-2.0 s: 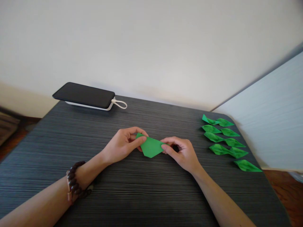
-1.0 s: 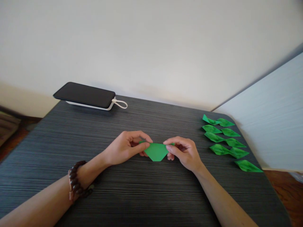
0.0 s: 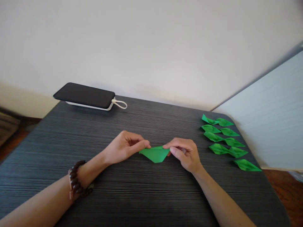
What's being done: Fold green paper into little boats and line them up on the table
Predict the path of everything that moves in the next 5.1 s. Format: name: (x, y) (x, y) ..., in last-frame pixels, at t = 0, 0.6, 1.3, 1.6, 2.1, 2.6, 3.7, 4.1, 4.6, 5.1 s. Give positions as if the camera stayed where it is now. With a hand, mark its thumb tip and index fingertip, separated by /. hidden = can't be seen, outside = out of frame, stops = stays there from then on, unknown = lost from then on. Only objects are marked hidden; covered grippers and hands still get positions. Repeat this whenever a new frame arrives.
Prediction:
green folded paper: (156, 154) (156, 154) (155, 153) (155, 155) (156, 155) (156, 155) (154, 156) (155, 155) (162, 153) (153, 157)
left hand: (149, 144)/(150, 149) (153, 153)/(156, 150) (153, 152)/(156, 148) (154, 154)/(155, 152) (156, 156)/(155, 154) (157, 155)/(154, 153) (150, 154)/(151, 157) (148, 152)/(152, 154) (145, 150)/(150, 153) (151, 152)/(153, 155)
right hand: (170, 149)/(163, 149) (162, 154)/(158, 147) (161, 150)/(157, 145) (162, 150)/(157, 145) (161, 153)/(160, 151) (161, 152)/(162, 149) (156, 154)/(154, 152) (161, 152)/(159, 155) (171, 147)/(170, 152) (158, 153)/(156, 156)

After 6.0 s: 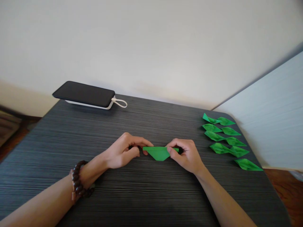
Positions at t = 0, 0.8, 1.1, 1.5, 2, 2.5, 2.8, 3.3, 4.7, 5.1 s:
green folded paper: (160, 153) (154, 153) (152, 152) (153, 151) (156, 150) (157, 152) (155, 151) (155, 152) (159, 138) (152, 141)
left hand: (142, 150)/(154, 148) (150, 150)/(153, 152) (147, 148)/(150, 150) (150, 148)/(152, 149) (146, 148)/(153, 148) (140, 151)/(155, 148) (149, 150)/(152, 150) (148, 149)/(152, 151) (149, 142)/(149, 146) (150, 145)/(151, 143)
right hand: (168, 149)/(167, 153) (161, 152)/(158, 155) (166, 150)/(163, 152) (162, 150)/(160, 152) (168, 147)/(165, 153) (169, 148)/(166, 153) (165, 150)/(162, 152) (162, 152)/(160, 154) (169, 142)/(164, 148) (165, 147)/(166, 142)

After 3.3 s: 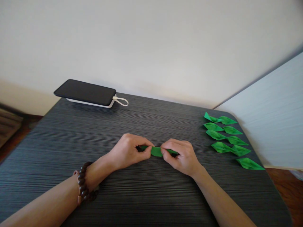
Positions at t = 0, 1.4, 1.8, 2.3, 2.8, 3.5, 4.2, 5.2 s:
green folded paper: (157, 151) (161, 137) (154, 140) (158, 143) (154, 147) (160, 148) (146, 148) (159, 144)
left hand: (150, 148)/(154, 150) (150, 141)/(151, 145) (152, 144)/(153, 142) (155, 147)/(156, 148) (153, 151)/(164, 146) (153, 150)/(157, 149) stops
right hand: (164, 151)/(161, 153) (171, 141)/(166, 147) (166, 146)/(167, 141) (171, 144)/(173, 138) (168, 149)/(169, 145) (163, 153)/(164, 152) (165, 150)/(161, 147) (161, 148)/(163, 141)

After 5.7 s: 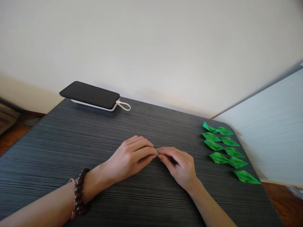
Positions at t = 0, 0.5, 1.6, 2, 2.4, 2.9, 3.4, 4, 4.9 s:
green folded paper: hidden hidden (142, 156) (144, 158) (154, 147) (160, 147) (166, 151) stops
left hand: (152, 156)/(157, 155) (154, 155)/(157, 153) (157, 159)/(156, 164) (154, 160)/(156, 165) (154, 151)/(155, 148) (155, 149)/(149, 145) (155, 152)/(151, 150) (155, 155)/(151, 153) (155, 155)/(149, 150)
right hand: (160, 157)/(158, 155) (162, 158)/(158, 157) (162, 165)/(157, 164) (160, 163)/(160, 165) (170, 154)/(170, 158) (169, 150)/(169, 150) (165, 153)/(168, 152) (165, 151)/(163, 149) (164, 150)/(163, 148)

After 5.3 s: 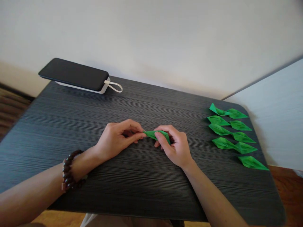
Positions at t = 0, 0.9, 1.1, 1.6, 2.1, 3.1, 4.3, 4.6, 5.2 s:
green folded paper: (157, 135) (156, 136) (157, 137) (155, 135) (155, 135) (155, 135) (155, 138) (154, 136) (148, 143)
left hand: (144, 136)/(141, 131) (143, 135)/(143, 131) (142, 135)/(144, 134) (143, 134)/(143, 131) (143, 134)/(141, 133) (145, 133)/(146, 138) (144, 138)/(144, 141) (145, 142)/(148, 130) (142, 131)/(145, 122)
right hand: (157, 136)/(154, 132) (155, 137)/(152, 134) (156, 137)/(151, 134) (156, 135)/(154, 133) (156, 135)/(153, 133) (157, 136)/(154, 132) (156, 132)/(152, 134) (158, 130)/(154, 132) (149, 143)/(147, 132)

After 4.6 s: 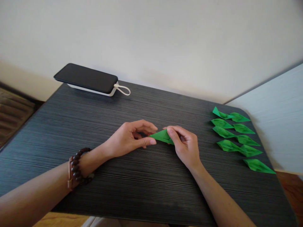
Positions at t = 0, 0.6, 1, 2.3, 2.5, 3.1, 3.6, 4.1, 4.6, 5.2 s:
green folded paper: (164, 136) (159, 142) (157, 143) (156, 137) (154, 139) (157, 137) stops
left hand: (156, 141)/(157, 131) (154, 131)/(155, 123) (155, 132)/(155, 126) (153, 140)/(160, 127) (148, 138)/(158, 125) (154, 140)/(157, 124) (155, 136)/(157, 128) (154, 139)/(161, 127) (156, 134)/(161, 126) (156, 139)/(160, 129)
right hand: (168, 130)/(164, 132) (160, 142)/(157, 132) (158, 147)/(157, 132) (160, 139)/(162, 140) (160, 140)/(162, 144) (165, 139)/(162, 135) (164, 139)/(159, 132) (167, 139)/(158, 133) (169, 138)/(159, 133) (164, 135)/(164, 140)

